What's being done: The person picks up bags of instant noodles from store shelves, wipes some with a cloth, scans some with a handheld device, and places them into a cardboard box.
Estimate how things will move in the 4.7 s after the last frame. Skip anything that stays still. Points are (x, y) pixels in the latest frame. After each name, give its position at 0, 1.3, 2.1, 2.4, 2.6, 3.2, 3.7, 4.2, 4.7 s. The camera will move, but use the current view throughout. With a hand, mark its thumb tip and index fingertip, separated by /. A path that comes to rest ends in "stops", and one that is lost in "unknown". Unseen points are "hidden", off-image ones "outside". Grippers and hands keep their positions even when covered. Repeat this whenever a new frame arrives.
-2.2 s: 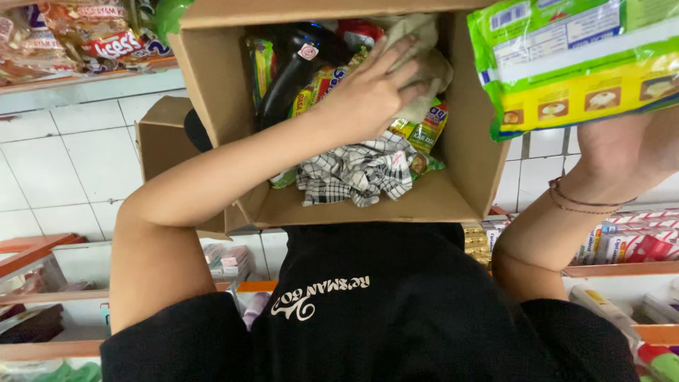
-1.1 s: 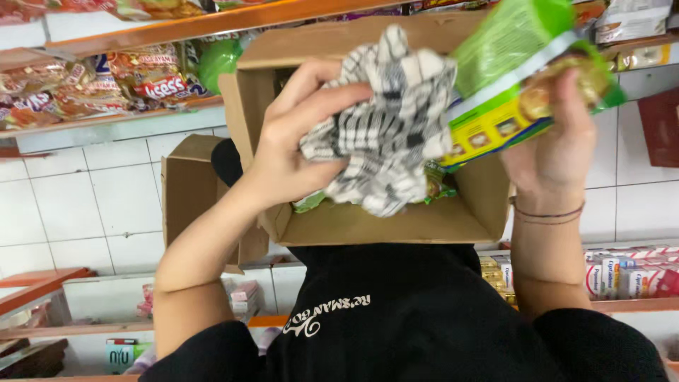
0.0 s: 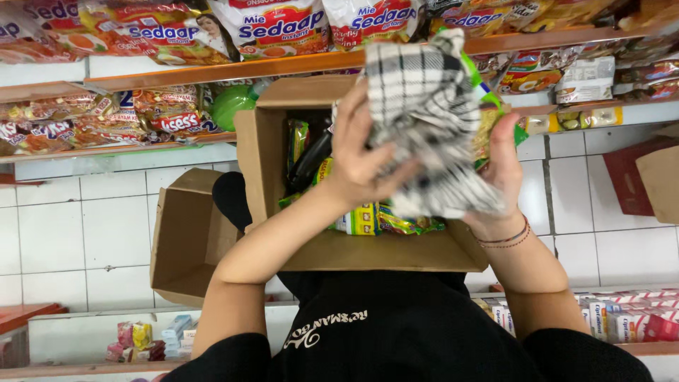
green Mie Sedaap noodle packet: (486, 111) (486, 102) (451, 80) (505, 116) (454, 72) (498, 118) (374, 161) (407, 146) (416, 117)
black and white checkered cloth: (430, 127) (394, 178) (436, 173) (425, 128) (423, 152) (363, 217) (379, 214) stops
left hand: (425, 158)/(407, 136) (417, 196)/(422, 162) (423, 179)/(439, 164) (404, 135)/(427, 119) (407, 165)/(419, 152) (353, 228)/(401, 199) (377, 201)/(361, 125) (346, 163)/(367, 134) (339, 110)/(351, 95)
right hand: (520, 103)/(446, 96) (531, 136)/(485, 95) (514, 120)/(473, 82) (520, 110)/(471, 74) (515, 106)/(470, 75) (603, 111)/(553, 76) (430, 245)/(394, 169) (456, 166)/(442, 117) (482, 133)/(462, 114)

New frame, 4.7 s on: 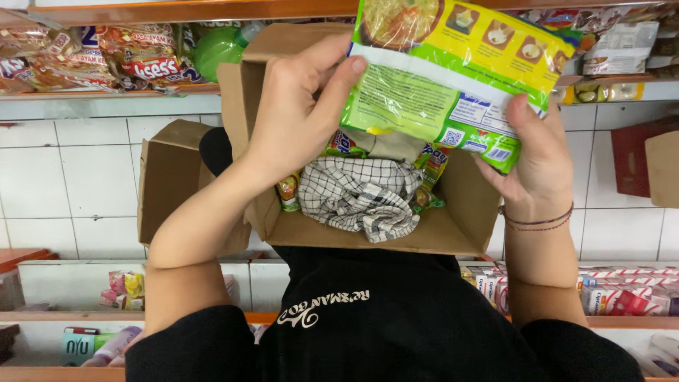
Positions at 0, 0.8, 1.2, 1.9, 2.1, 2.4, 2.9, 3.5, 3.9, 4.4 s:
green Mie Sedaap noodle packet: (451, 76) (490, 64) (534, 67) (584, 90) (587, 86) (556, 89) (458, 87) (580, 64) outside hidden
black handheld barcode scanner: (329, 99) (337, 84) (384, 165) (490, 230) (468, 211) (358, 110) (326, 107) stops
left hand: (360, 61)/(375, 42) (322, 127)/(319, 91) (372, 208)/(368, 139) (441, 277)/(475, 227) (428, 257)/(446, 203) (366, 150)/(337, 99) (421, 190)/(417, 150) (483, 138)/outside outside unknown
right hand: (525, 103)/(501, 77) (531, 92)/(534, 63) (591, 102)/(583, 68) (633, 123)/(631, 86) (632, 122)/(632, 86) (589, 128)/(603, 90) (504, 177)/(510, 99) (577, 139)/(659, 52) outside unknown

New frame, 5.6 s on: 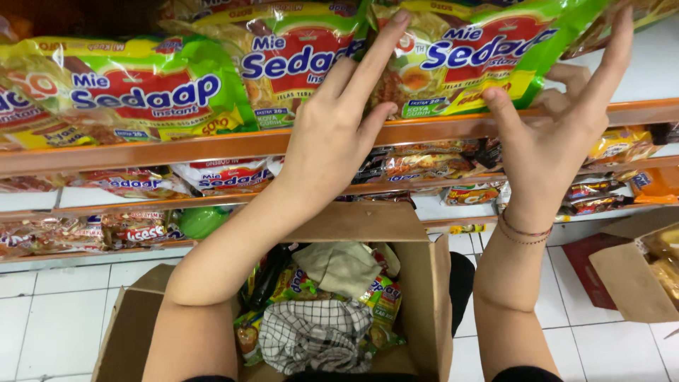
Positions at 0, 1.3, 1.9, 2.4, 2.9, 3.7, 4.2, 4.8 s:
green Mie Sedaap noodle packet: (384, 299) (364, 298) (371, 286) (391, 277) (467, 281) (455, 272) (403, 259) (333, 199)
plain pale green cloth: (337, 267) (337, 267) hidden hidden (364, 276) (362, 279) (356, 263) (360, 248)
left hand: (388, 107)/(389, 23) (358, 290)/(369, 277) (364, 280)/(358, 258) (351, 315)/(363, 260) (338, 289)/(361, 275) (347, 285)/(349, 278) (345, 304)/(345, 265) (364, 289)/(373, 261)
right hand: (493, 107)/(621, 42) (403, 265)/(408, 250) (399, 325)/(390, 259) (413, 279)/(416, 246) (499, 279)/(482, 255) (484, 268)/(472, 248) (422, 269)/(413, 236) (394, 251)/(367, 215)

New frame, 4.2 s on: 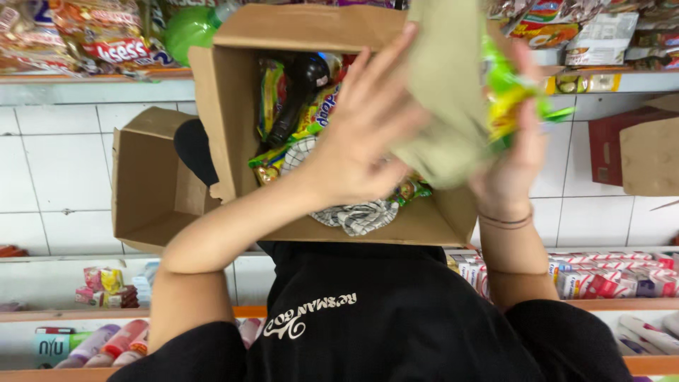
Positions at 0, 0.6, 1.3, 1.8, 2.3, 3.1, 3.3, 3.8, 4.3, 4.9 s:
green Mie Sedaap noodle packet: (509, 95) outside (541, 13) (497, 37) (488, 26) (503, 41) (506, 44) (486, 88) (486, 106) (507, 91)
black and white checkered cloth: (350, 207) (350, 207) (350, 207) (350, 207) (350, 207) (350, 207) (350, 207) (350, 207) (340, 174) (454, 155)
plain pale green cloth: (446, 95) (462, 69) (391, 64) (405, 30) (465, 137) (464, 85) (408, 122) (321, 104) stops
left hand: (423, 153)/(440, 92) (454, 134)/(500, 82) (360, 148)/(385, 85) (416, 133)/(415, 85) (428, 153)/(490, 144) (453, 109)/(493, 64) (405, 142)/(453, 142) (322, 128)/(347, 100) (341, 180)/(349, 176) (448, 157)/(444, 78)
right hand: (538, 111)/(523, 64) (534, 69)/(480, 10) outside (559, 54)/(525, 10) (580, 57)/(498, 20) (534, 71)/(476, 31) (596, 38)/(528, 20) (577, 70)/(529, 44) (571, 86)/(526, 60) (505, 105)/(455, 86)

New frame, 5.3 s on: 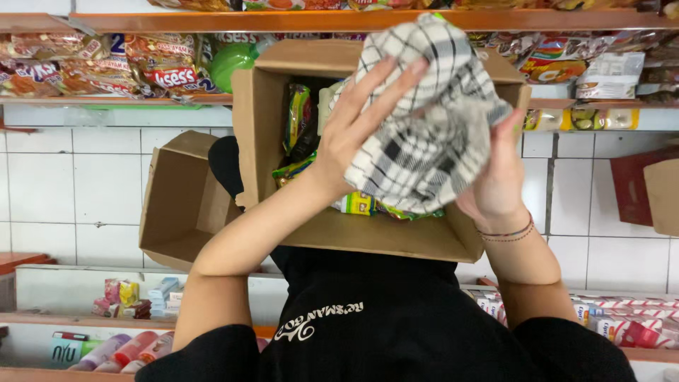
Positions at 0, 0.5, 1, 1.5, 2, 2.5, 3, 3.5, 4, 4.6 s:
green Mie Sedaap noodle packet: (513, 101) (537, 78) (519, 85) (503, 49) (498, 66) (523, 141) (448, 116) (430, 126) (440, 115) (431, 112)
black and white checkered cloth: (426, 119) (339, 113) (402, 156) (459, 159) (444, 171) (363, 126) (354, 203) stops
black handheld barcode scanner: (305, 103) (305, 103) (305, 103) (305, 103) (305, 103) (305, 103) (305, 103) hidden hidden (291, 104)
left hand: (419, 148)/(423, 111) (353, 147)/(351, 126) (405, 193)/(401, 161) (428, 165)/(443, 156) (424, 167)/(444, 159) (375, 183)/(360, 118) (377, 204)/(394, 134) (360, 137)/(364, 98) (317, 116)/(317, 113) (309, 138)/(306, 91)
right hand: (528, 111)/(456, 84) (672, 100)/(605, 44) (504, 105)/(496, 70) (523, 115)/(472, 76) (482, 136)/(474, 110) (590, 210)/(534, 110) (425, 163)/(434, 112) (471, 152)/(504, 61) (478, 132)/(474, 100) (472, 121)/(468, 93)

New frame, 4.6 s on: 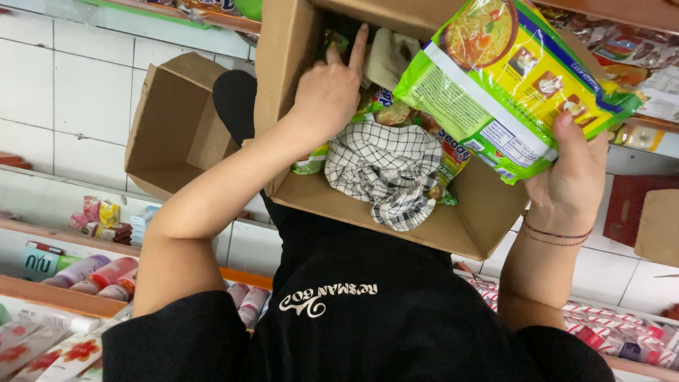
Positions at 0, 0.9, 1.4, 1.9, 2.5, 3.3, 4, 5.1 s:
green Mie Sedaap noodle packet: (511, 90) (573, 74) (663, 99) (664, 104) outside (650, 111) outside outside
black handheld barcode scanner: (339, 45) (303, 42) (447, 179) (472, 200) (467, 136) (449, 151) (437, 162) (437, 162)
left hand: (346, 91)/(355, 33) (372, 134)/(351, 43) (442, 206)/(472, 156) (459, 202)/(474, 168) (438, 181)/(454, 125) (566, 222)/(605, 106) (611, 173)/outside outside
right hand: (564, 112)/(564, 76) (614, 111)/(619, 57) (647, 125)/outside (654, 125)/outside (653, 138)/outside (592, 222)/(668, 142) outside outside

